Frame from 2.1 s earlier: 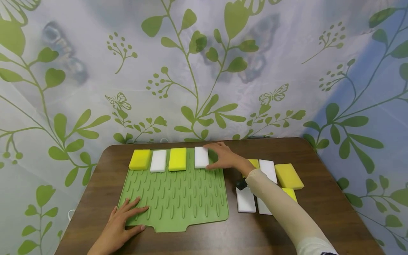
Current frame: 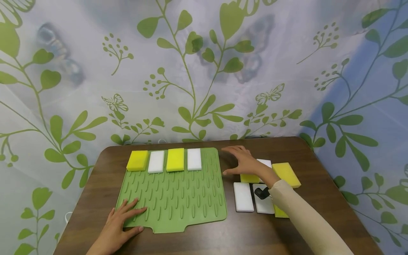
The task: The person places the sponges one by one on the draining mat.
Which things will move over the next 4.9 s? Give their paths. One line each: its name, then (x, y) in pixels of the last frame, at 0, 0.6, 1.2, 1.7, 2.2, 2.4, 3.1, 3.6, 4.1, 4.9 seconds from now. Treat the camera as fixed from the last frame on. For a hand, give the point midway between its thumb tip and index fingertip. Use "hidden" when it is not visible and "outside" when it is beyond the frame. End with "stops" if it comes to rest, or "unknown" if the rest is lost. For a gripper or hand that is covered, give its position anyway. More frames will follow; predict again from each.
yellow sponge: (249, 175) (249, 175) (249, 175) (250, 170) (245, 165) (240, 163) (221, 159) (212, 158) stops
right hand: (226, 161) (250, 170) (255, 171) (255, 170) (249, 164) (244, 162) (226, 158) (218, 157) (216, 158) (223, 162)

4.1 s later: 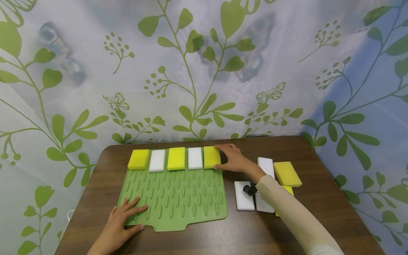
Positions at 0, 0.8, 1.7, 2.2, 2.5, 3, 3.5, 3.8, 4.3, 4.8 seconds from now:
white sponge: (244, 196) (244, 196) (244, 196) (244, 197) (244, 195) (231, 187) (210, 184) (198, 183) (174, 186) (155, 186)
right hand: (217, 157) (224, 161) (245, 192) (247, 198) (247, 196) (234, 189) (213, 185) (201, 184) (176, 187) (158, 186)

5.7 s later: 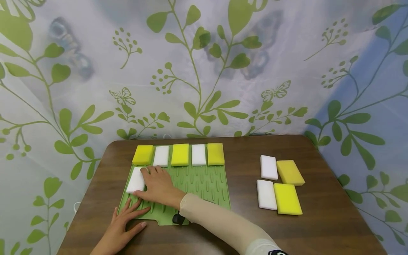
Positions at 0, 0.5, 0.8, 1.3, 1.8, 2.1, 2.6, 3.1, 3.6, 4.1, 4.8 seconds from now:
right hand: (139, 182) (138, 181) (138, 181) (142, 184) (165, 185) (183, 185) (217, 190) (251, 189) (268, 193) (271, 196) (268, 194)

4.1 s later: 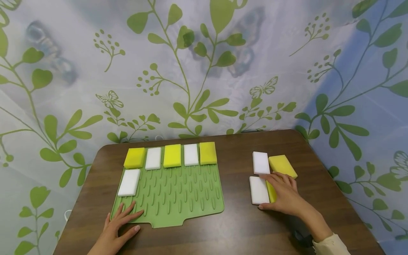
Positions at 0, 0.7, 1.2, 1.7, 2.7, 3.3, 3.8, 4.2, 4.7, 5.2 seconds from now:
white sponge: (259, 191) (256, 188) (247, 185) (230, 183) (193, 186) (179, 184) (169, 182) (160, 182) (151, 185) (149, 184)
right hand: (263, 192) (260, 190) (250, 186) (234, 185) (197, 187) (181, 186) (171, 183) (161, 183) (152, 186) (150, 185)

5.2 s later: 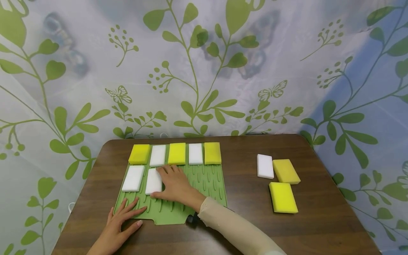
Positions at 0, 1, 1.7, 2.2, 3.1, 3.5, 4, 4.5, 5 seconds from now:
right hand: (155, 182) (158, 185) (183, 187) (206, 188) (257, 188) (273, 190) (283, 199) (286, 201) (280, 197)

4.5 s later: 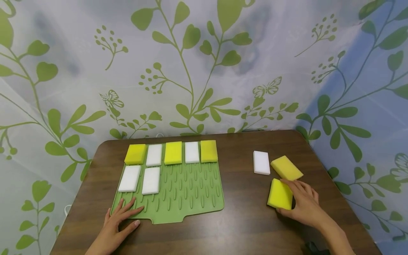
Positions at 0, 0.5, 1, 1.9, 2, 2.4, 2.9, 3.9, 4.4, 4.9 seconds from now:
yellow sponge: (280, 194) (275, 192) (261, 188) (234, 184) (231, 184) (219, 183) (200, 182) (178, 179) stops
right hand: (282, 196) (276, 193) (261, 189) (235, 185) (232, 185) (220, 184) (200, 184) (178, 179) stops

